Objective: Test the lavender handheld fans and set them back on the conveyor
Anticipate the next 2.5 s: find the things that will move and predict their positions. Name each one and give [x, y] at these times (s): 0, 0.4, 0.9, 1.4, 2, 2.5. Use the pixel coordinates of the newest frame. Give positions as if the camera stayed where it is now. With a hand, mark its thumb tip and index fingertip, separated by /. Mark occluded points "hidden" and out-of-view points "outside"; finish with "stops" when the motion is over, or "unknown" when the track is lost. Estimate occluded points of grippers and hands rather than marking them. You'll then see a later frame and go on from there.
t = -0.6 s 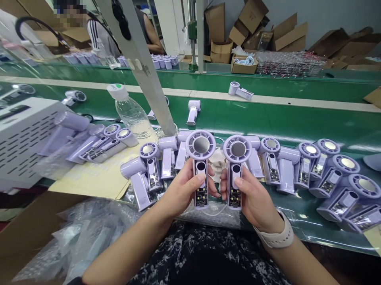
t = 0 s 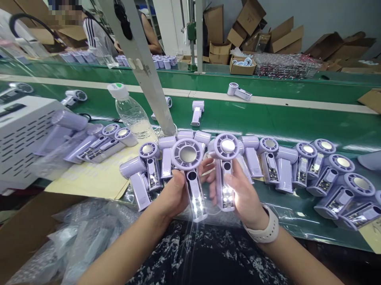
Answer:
lavender handheld fan: [192, 176] [182, 183] [202, 203] [182, 193] [204, 171] [218, 175]
lavender handheld fan: [226, 169] [199, 180] [220, 214] [204, 196] [230, 176] [249, 180]
small white wiping cloth: [218, 170] [218, 174] [220, 174] [212, 148] hidden hidden
left hand: [181, 170]/[206, 178] [165, 164]/[190, 186] [197, 175]/[211, 213] [172, 170]/[192, 204] [205, 165]/[215, 160] [223, 187]/[230, 163]
right hand: [220, 173]/[214, 157] [221, 164]/[220, 170] [213, 189]/[193, 161] [212, 138]/[210, 135] [234, 182]/[229, 160] [256, 170]/[239, 167]

